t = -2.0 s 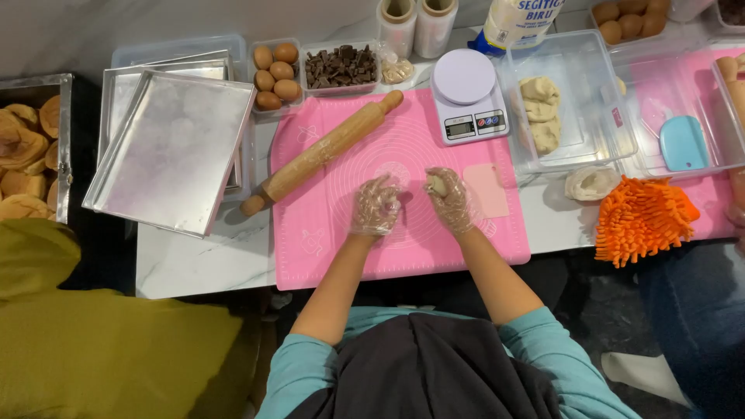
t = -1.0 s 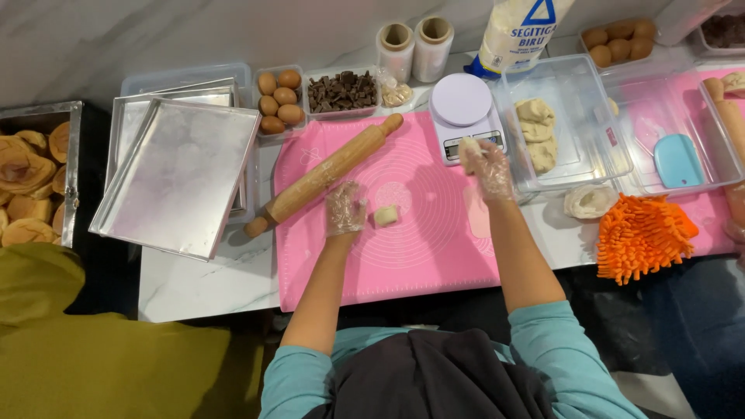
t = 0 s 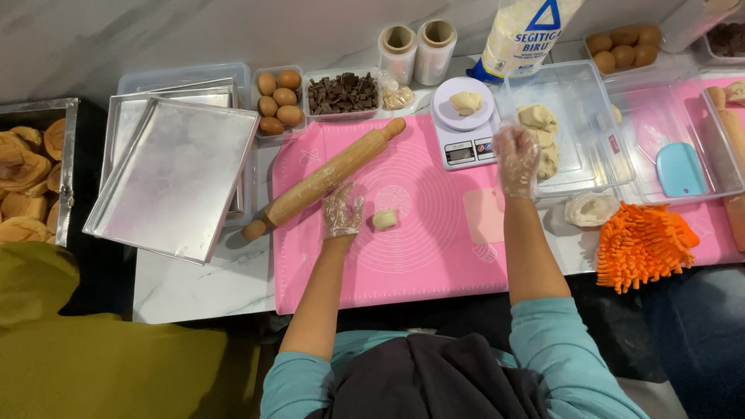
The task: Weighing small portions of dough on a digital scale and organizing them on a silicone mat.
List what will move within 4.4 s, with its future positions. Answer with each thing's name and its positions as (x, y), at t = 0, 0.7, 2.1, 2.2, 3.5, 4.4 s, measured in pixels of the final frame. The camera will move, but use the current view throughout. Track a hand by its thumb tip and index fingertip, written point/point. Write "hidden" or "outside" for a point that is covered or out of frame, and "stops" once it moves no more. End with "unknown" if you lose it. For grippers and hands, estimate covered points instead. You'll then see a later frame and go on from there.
pale dough piece: (466, 102) (466, 102) (422, 228) (424, 228) (414, 227) (417, 232)
pink plastic dough scraper: (484, 216) (484, 216) (484, 216) (484, 216) (423, 223) (465, 224)
left hand: (359, 198)/(354, 183) (355, 204)/(352, 189) (428, 234)/(423, 221) (429, 232)/(429, 218) (416, 237)/(416, 222) (405, 242)/(405, 236)
right hand: (499, 128)/(494, 137) (479, 167)/(481, 171) (426, 229)/(427, 221) (458, 213)/(469, 199) (423, 220)/(428, 233) (455, 226)/(478, 192)

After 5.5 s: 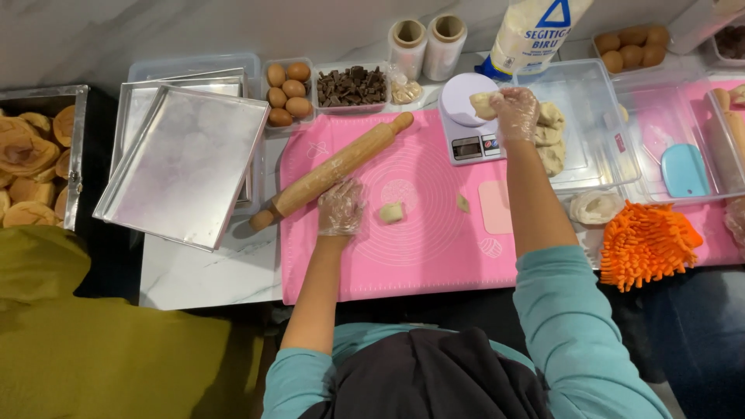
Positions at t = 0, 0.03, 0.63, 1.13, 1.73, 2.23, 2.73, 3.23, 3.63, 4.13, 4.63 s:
tiny dough scrap: (462, 204) (462, 204) (462, 204) (462, 204) (460, 205) (405, 217) hidden hidden hidden hidden hidden
left hand: (364, 202)/(366, 191) (363, 202)/(365, 190) (360, 202)/(359, 187) (356, 199)/(359, 187) (361, 192)/(361, 185) (408, 221)/(403, 205) (357, 210)/(359, 206) (349, 203)/(349, 195) (356, 213)/(360, 211) (357, 207)/(354, 213) (361, 209)/(357, 216)
right hand: (492, 95)/(503, 90) (489, 89)/(500, 84) (501, 125)/(498, 132) (476, 207)/(484, 188) (453, 211)/(459, 202) (407, 218)/(410, 212) (462, 169)/(465, 172) (486, 94)/(482, 92) (531, 105)/(526, 77) (487, 201)/(500, 195) (489, 172)/(504, 163)

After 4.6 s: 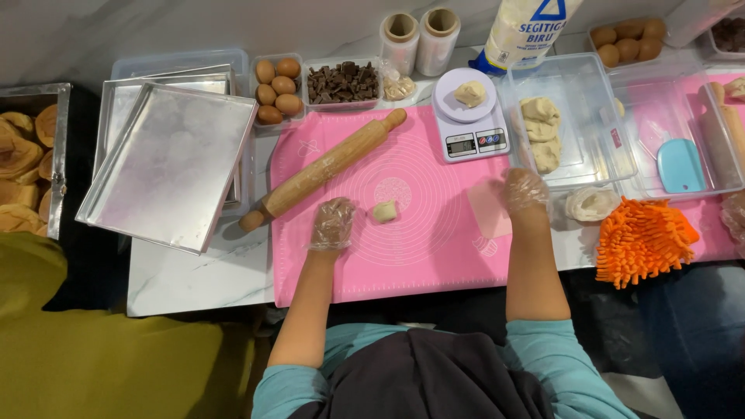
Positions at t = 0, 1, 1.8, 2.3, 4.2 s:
pale dough piece: (469, 94) (502, 117) (406, 150) stops
left hand: (356, 207)/(353, 214) (352, 214)/(354, 219) (350, 212)/(349, 202) (371, 206)/(365, 191) (354, 201)/(350, 180)
right hand: (487, 167)/(502, 158) (511, 90)/(500, 101) (413, 149)/(417, 109) (400, 199)/(401, 192) (604, 98)/(602, 96)

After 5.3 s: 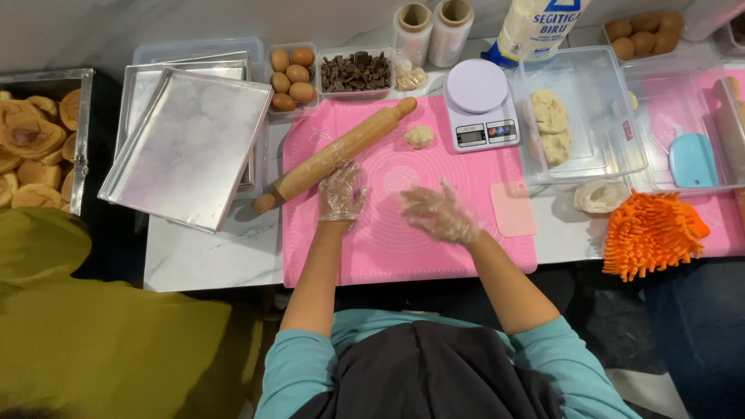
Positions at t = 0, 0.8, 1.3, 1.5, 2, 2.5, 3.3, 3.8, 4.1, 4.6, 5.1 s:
pale dough piece: hidden hidden (407, 232) (409, 194) (414, 206) (419, 207) (407, 209) (396, 209) stops
pink plastic dough scraper: (512, 208) (512, 208) (512, 208) (512, 208) (512, 208) (506, 199) (417, 195) (405, 189) (405, 188) (495, 198) (494, 201)
left hand: (363, 190)/(360, 171) (364, 188)/(360, 169) (365, 191)/(361, 170) (365, 191)/(361, 169) (404, 210)/(404, 176) (436, 215)/(426, 216) (408, 223)/(405, 199) (409, 223)/(408, 205) (406, 226)/(406, 205) (412, 220)/(409, 190) (413, 222)/(413, 205)
right hand: (402, 219)/(399, 194) (380, 194)/(397, 156) (403, 236)/(402, 212) (403, 207)/(403, 185) (492, 200)/(512, 188) (486, 216)/(530, 190) (425, 204)/(433, 183) (401, 187)/(404, 210) (396, 193)/(404, 193) (493, 194)/(511, 177) (420, 206)/(417, 186)

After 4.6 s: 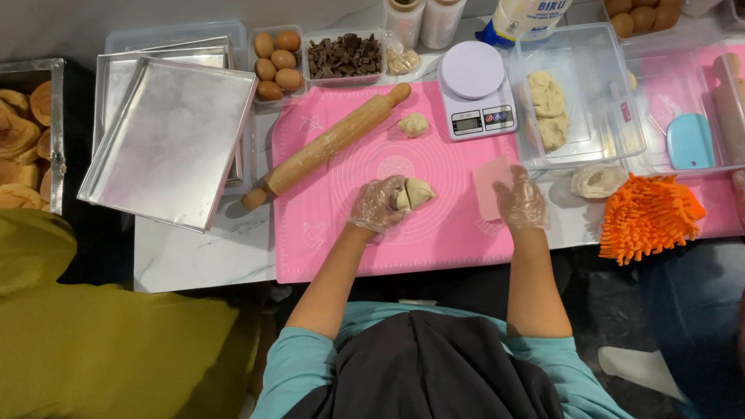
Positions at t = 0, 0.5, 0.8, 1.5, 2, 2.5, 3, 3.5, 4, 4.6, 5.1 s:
pale dough piece: (420, 191) (420, 192) (445, 188) (441, 188) (488, 92) (475, 66) (476, 66) (476, 66) (477, 66) (464, 127) (436, 196)
left hand: (409, 213)/(405, 182) (410, 215)/(410, 198) (396, 207)/(398, 186) (353, 174)/(355, 160) (354, 174)/(355, 161) (353, 173)/(355, 160) (354, 174)/(355, 160) (353, 174)/(356, 161) (352, 169)/(355, 163) (352, 174)/(355, 163) (392, 186)/(393, 170)
right hand: (491, 183)/(509, 165) (416, 198)/(413, 177) (443, 198)/(434, 166) (425, 203)/(433, 165) (475, 105)/(493, 80) (470, 75)/(483, 53) (482, 153)/(495, 147) (476, 175)/(497, 168) (480, 68)/(494, 40) (447, 136)/(459, 110) (443, 195)/(444, 184)

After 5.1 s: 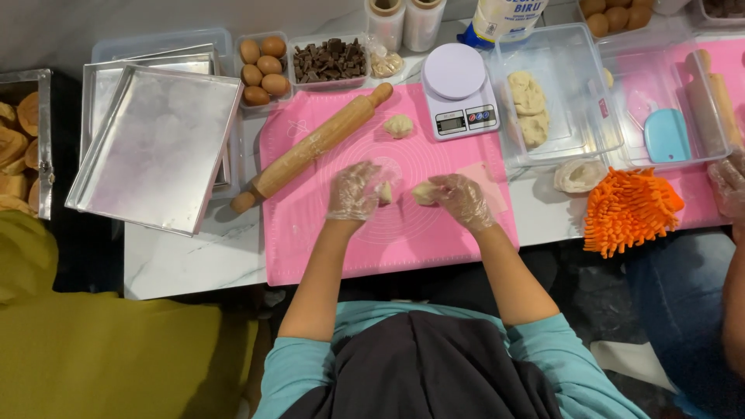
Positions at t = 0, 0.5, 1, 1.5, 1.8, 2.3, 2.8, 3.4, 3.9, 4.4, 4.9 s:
pale dough piece: (425, 192) (426, 198) (424, 193) (425, 192) (425, 193) (423, 195) (422, 196) (436, 166) (463, 66) stops
pink plastic dough scraper: (482, 187) (482, 187) (482, 187) (471, 185) (474, 185) (437, 179) (466, 162) (480, 182) stops
left hand: (381, 183)/(382, 167) (426, 204)/(424, 191) (428, 204)/(422, 192) (428, 205)/(424, 187) (429, 206)/(425, 188) (427, 208)/(428, 200) (426, 205)/(421, 191) (428, 198)/(400, 147) (339, 172)/(336, 167) stops
right hand: (432, 190)/(432, 179) (431, 194)/(429, 184) (448, 187)/(454, 174) (467, 207)/(489, 192) (468, 206)/(496, 183) (442, 196)/(452, 179) (464, 168)/(483, 154) (438, 158)/(437, 140) (462, 76)/(462, 48) (468, 174)/(484, 154) (463, 172)/(483, 153)

